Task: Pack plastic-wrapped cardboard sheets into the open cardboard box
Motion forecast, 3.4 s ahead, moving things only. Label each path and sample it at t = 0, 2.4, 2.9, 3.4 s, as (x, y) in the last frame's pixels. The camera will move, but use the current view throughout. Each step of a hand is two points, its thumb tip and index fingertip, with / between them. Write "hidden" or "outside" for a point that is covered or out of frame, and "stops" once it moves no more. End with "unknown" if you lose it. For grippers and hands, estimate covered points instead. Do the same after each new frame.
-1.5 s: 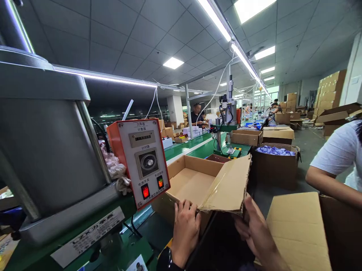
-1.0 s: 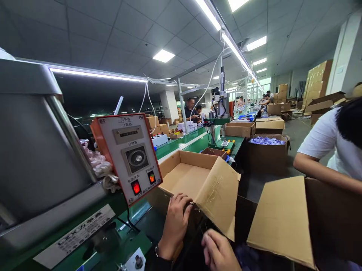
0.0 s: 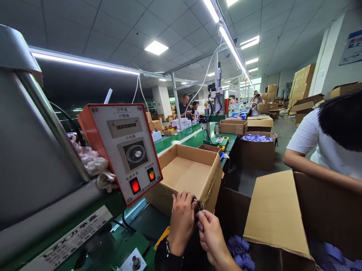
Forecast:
open cardboard box: (186, 177) hidden hidden (188, 188)
small metal cutting blade: (203, 209) hidden hidden (211, 182)

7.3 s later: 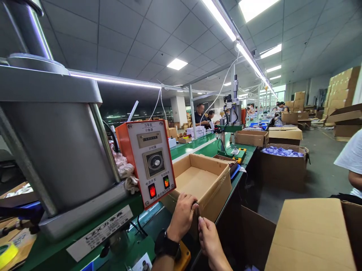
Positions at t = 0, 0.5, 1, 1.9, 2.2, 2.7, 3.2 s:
open cardboard box: (197, 187) (198, 185) (197, 188) (191, 178) (194, 183) (199, 184) (198, 193)
taped cardboard flap: (218, 196) (218, 196) (219, 202) (216, 162) (224, 167) (213, 201) (221, 204)
small metal cutting blade: hidden (213, 228) (231, 220) hidden hidden hidden hidden
left hand: (197, 205)/(199, 208) (199, 204)/(201, 206) (199, 219)/(199, 209) (189, 194)/(194, 192) (211, 183)/(209, 180) (184, 227)/(191, 227) (200, 222)/(203, 222)

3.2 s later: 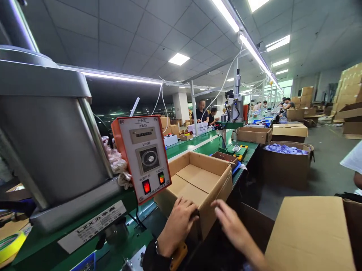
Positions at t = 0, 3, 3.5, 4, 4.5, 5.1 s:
open cardboard box: (195, 188) hidden (195, 207) (201, 199) (198, 189) (192, 189)
taped cardboard flap: (218, 199) hidden (220, 217) (226, 214) (244, 183) (225, 182)

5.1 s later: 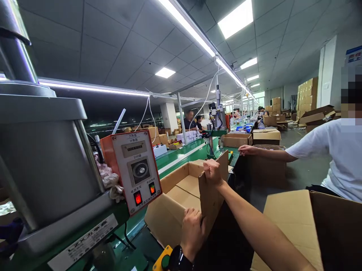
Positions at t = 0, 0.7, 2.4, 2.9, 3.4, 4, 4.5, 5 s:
open cardboard box: (184, 199) (191, 199) (192, 199) (187, 199) (184, 197) (180, 195) (177, 199) (177, 198)
taped cardboard flap: (214, 188) (234, 200) (235, 203) (233, 193) (214, 186) (202, 178) (197, 180) (198, 179)
left hand: (203, 217)/(206, 222) (204, 216)/(207, 221) (208, 217)/(207, 220) (209, 216)/(208, 220) (209, 208)/(206, 215) (202, 203)/(202, 213) stops
right hand: (196, 166)/(199, 166) (249, 205)/(250, 196) (241, 212)/(231, 221) (243, 200)/(238, 190) (222, 181)/(217, 164) (192, 177)/(198, 170) (185, 176)/(189, 171) (184, 174)/(185, 170)

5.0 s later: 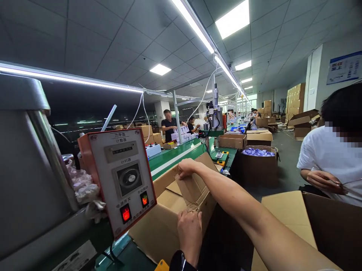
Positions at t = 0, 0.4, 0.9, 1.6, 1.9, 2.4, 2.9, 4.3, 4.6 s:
open cardboard box: (173, 205) (174, 203) (183, 203) (181, 201) (178, 199) (178, 199) (178, 198) stops
taped cardboard flap: (195, 183) (199, 183) (228, 195) (227, 207) (228, 197) (216, 183) (219, 179) (226, 182) (226, 181)
left hand: (198, 211)/(199, 220) (199, 212)/(201, 221) (199, 217)/(203, 220) (200, 219)/(204, 217) (202, 215)/(204, 214) (208, 206)/(203, 214) (205, 206)/(201, 214) (206, 202)/(204, 211) (206, 201)/(204, 211)
right hand: (181, 177)/(182, 172) (186, 174)/(192, 173) (252, 204)/(245, 200) (230, 231)/(234, 231) (236, 212)/(235, 204) (208, 197)/(213, 185) (216, 174)/(220, 173) (214, 188)/(211, 181) (211, 192)/(213, 188)

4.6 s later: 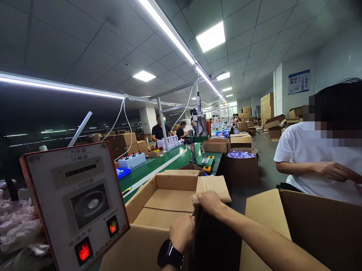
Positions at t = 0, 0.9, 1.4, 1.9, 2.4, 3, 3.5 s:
open cardboard box: (161, 215) (163, 208) (163, 205) stops
taped cardboard flap: (213, 190) (212, 180) (214, 191) (217, 184) (217, 181) (216, 186) (216, 177)
right hand: (198, 204)/(200, 199) (205, 186)/(199, 175) (205, 191)/(201, 184) (204, 185)/(205, 182) (205, 186)/(201, 180) (202, 183)/(201, 178) (200, 182)/(200, 178)

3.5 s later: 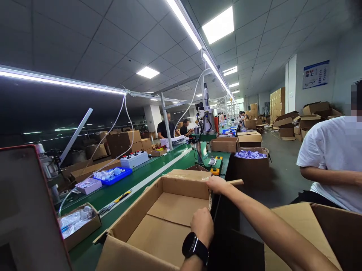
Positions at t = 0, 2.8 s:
open cardboard box: (164, 220) outside

